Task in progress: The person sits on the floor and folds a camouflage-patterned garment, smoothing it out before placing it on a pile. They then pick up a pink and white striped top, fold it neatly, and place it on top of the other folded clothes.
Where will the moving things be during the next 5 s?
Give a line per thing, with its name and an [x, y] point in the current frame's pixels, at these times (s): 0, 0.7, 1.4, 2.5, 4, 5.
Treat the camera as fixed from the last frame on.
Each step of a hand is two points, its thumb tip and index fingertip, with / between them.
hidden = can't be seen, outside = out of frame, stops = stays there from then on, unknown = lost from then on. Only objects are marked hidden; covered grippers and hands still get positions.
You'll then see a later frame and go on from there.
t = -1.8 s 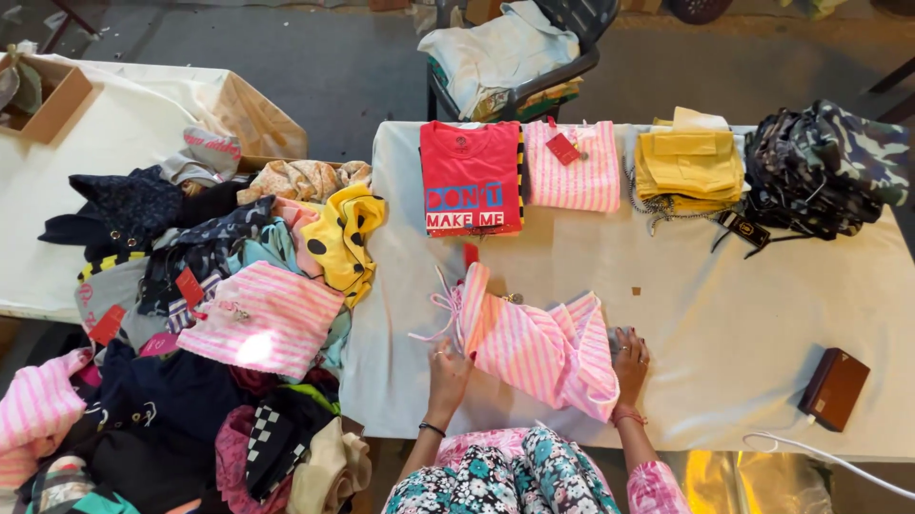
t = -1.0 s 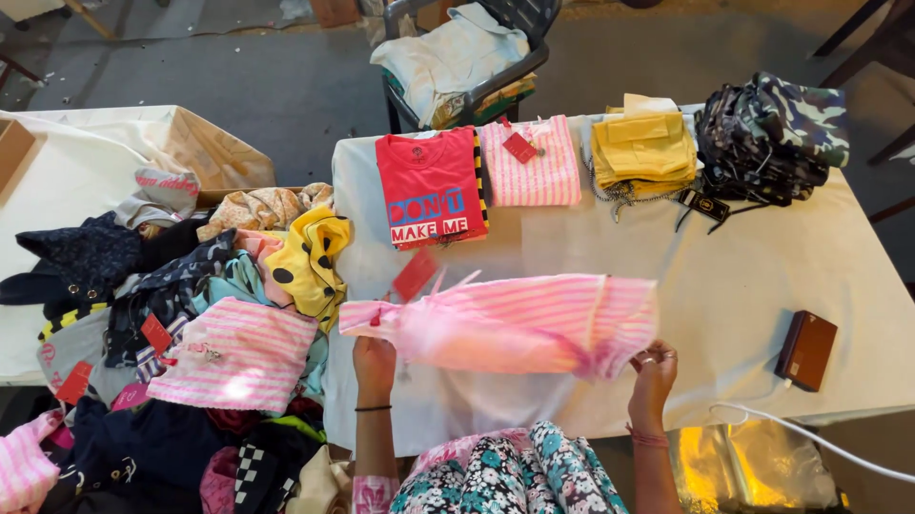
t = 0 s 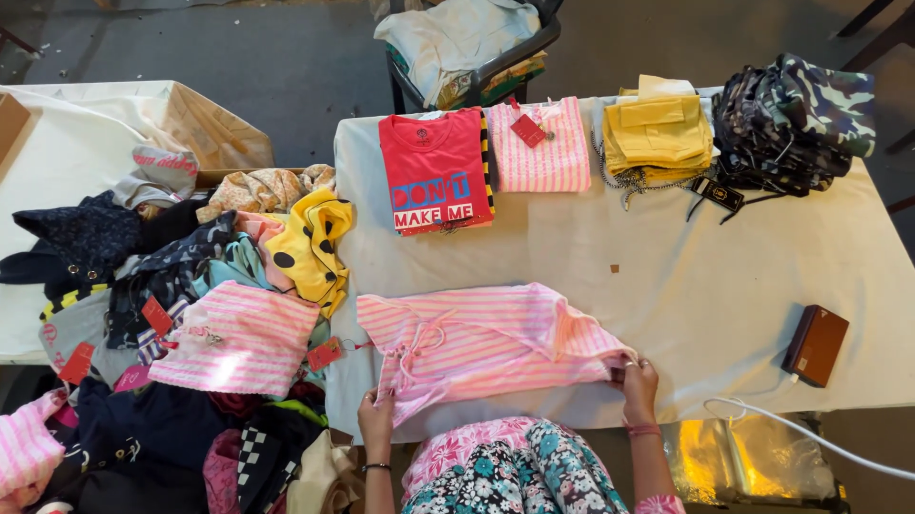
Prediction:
pink and white striped top: [486, 343] [485, 339] [495, 303] [493, 311] [491, 314] [481, 314]
left hand: [390, 392]/[384, 388] [381, 297]/[360, 274] [470, 325]/[455, 295] [384, 370]/[387, 357] [414, 288]/[398, 265] [380, 299]/[380, 287]
right hand: [630, 352]/[622, 349] [587, 295]/[584, 288] [529, 322]/[540, 292] [561, 373]/[566, 358] [559, 255]/[563, 226] [573, 308]/[566, 302]

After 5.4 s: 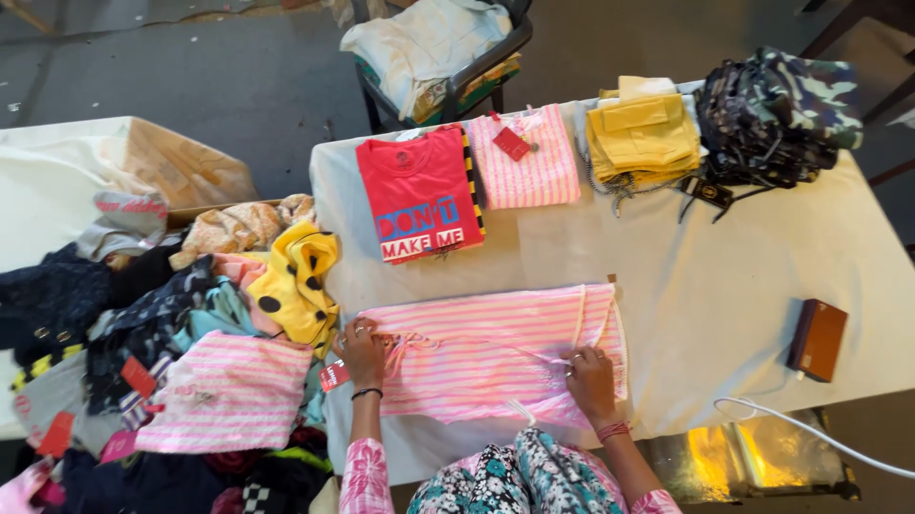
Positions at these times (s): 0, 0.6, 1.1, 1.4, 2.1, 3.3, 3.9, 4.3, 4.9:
pink and white striped top: [489, 354] [476, 362] [487, 359] [487, 358] [493, 356] [495, 339] [486, 341] [488, 343] [496, 337]
left hand: [376, 333]/[372, 322] [362, 309]/[358, 304] [366, 328]/[358, 324] [370, 326]/[349, 325] [447, 328]/[420, 305] [413, 409]/[404, 396] [405, 413]/[394, 398] [383, 420]/[369, 401] [382, 369]/[378, 367]
right hand: [570, 369]/[562, 358] [579, 314]/[574, 307] [579, 365]/[572, 356] [563, 357]/[559, 349] [526, 317]/[539, 285] [599, 370]/[582, 352] [554, 336]/[569, 303] [487, 395]/[475, 358] [471, 374]/[479, 366]

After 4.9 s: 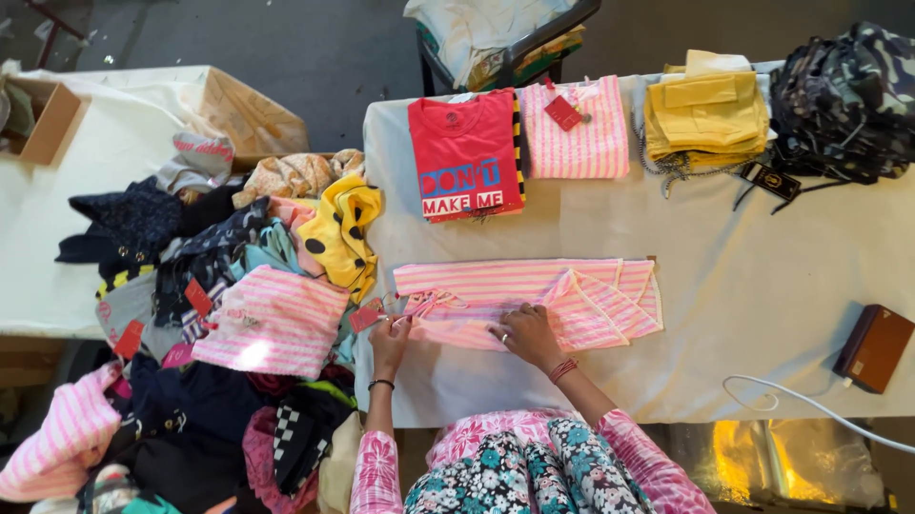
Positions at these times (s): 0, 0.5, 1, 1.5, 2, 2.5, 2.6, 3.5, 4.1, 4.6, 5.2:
left hand: [408, 318]/[405, 317] [412, 314]/[406, 319] [411, 316]/[402, 317] [507, 302]/[482, 269] [424, 334]/[401, 320] [404, 341]/[404, 338] [406, 340]/[404, 336] [401, 267]/[395, 274] [405, 261]/[393, 264] [463, 280]/[449, 268] [417, 267]/[418, 255]
right hand: [493, 331]/[501, 325] [584, 304]/[593, 299] [614, 306]/[625, 304] [525, 317]/[533, 281] [556, 316]/[569, 283] [562, 317]/[575, 285] [567, 321]/[581, 290] [584, 281]/[603, 255] [598, 270]/[604, 261] [498, 299]/[507, 266] [576, 265]/[578, 244]

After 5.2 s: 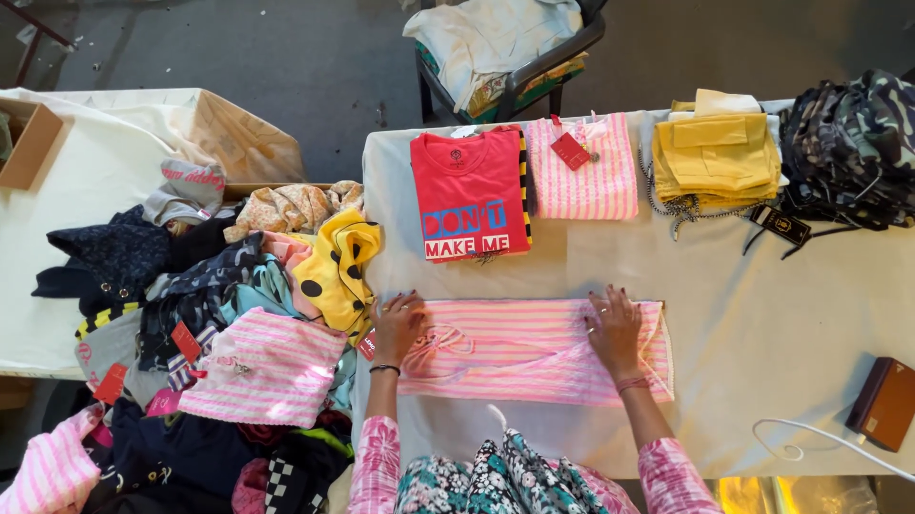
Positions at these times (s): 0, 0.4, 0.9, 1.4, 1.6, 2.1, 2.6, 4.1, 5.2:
pink and white striped top: [532, 350] [534, 349] [529, 349] [531, 349] [534, 354] [535, 359] [538, 359] [528, 350] [577, 344]
left hand: [421, 317]/[421, 304] [414, 301]/[414, 296] [484, 322]/[461, 291] [455, 316]/[427, 283] [421, 318]/[417, 302] [408, 389]/[388, 396] [404, 392]/[388, 393] [411, 391]/[403, 397] [656, 389]/[643, 385]
right hand: [587, 317]/[589, 295] [597, 308]/[596, 299] [519, 337]/[527, 301] [554, 332]/[576, 296] [554, 331]/[575, 298] [479, 432]/[471, 388] [483, 425]/[470, 387] [434, 306]/[426, 299] [634, 292]/[628, 276]

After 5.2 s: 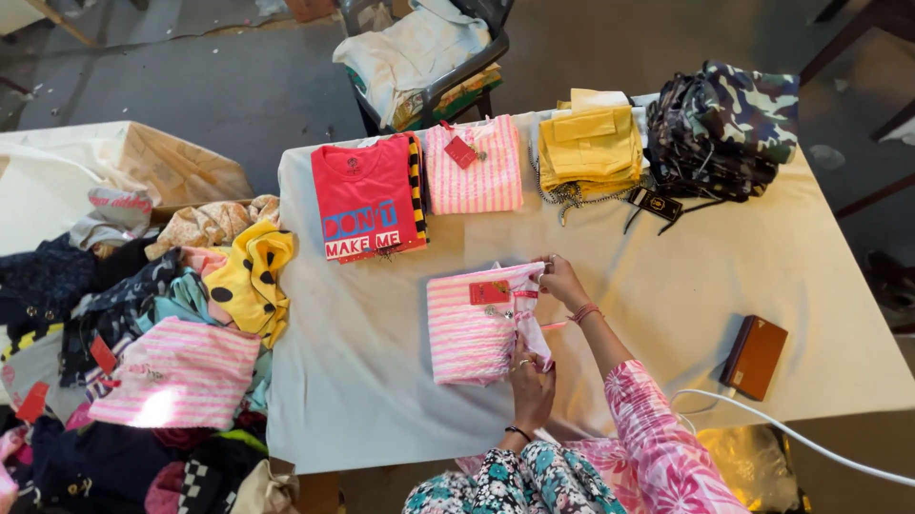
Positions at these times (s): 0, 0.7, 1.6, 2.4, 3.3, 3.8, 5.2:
pink and white striped top: [483, 327] [483, 329] [462, 376] [458, 331] [469, 336] [469, 332] [480, 243]
left hand: [551, 363]/[539, 360] [441, 334]/[417, 337] [417, 335]/[405, 301] [422, 370]/[433, 357] [427, 290]/[430, 289] [429, 292]/[416, 280] [441, 232]/[438, 222]
right hand: [537, 275]/[532, 260] [503, 339]/[499, 307] [494, 338]/[476, 329] [507, 385]/[484, 367] [514, 311]/[517, 309] [521, 314]/[538, 308] [526, 249]/[528, 218]

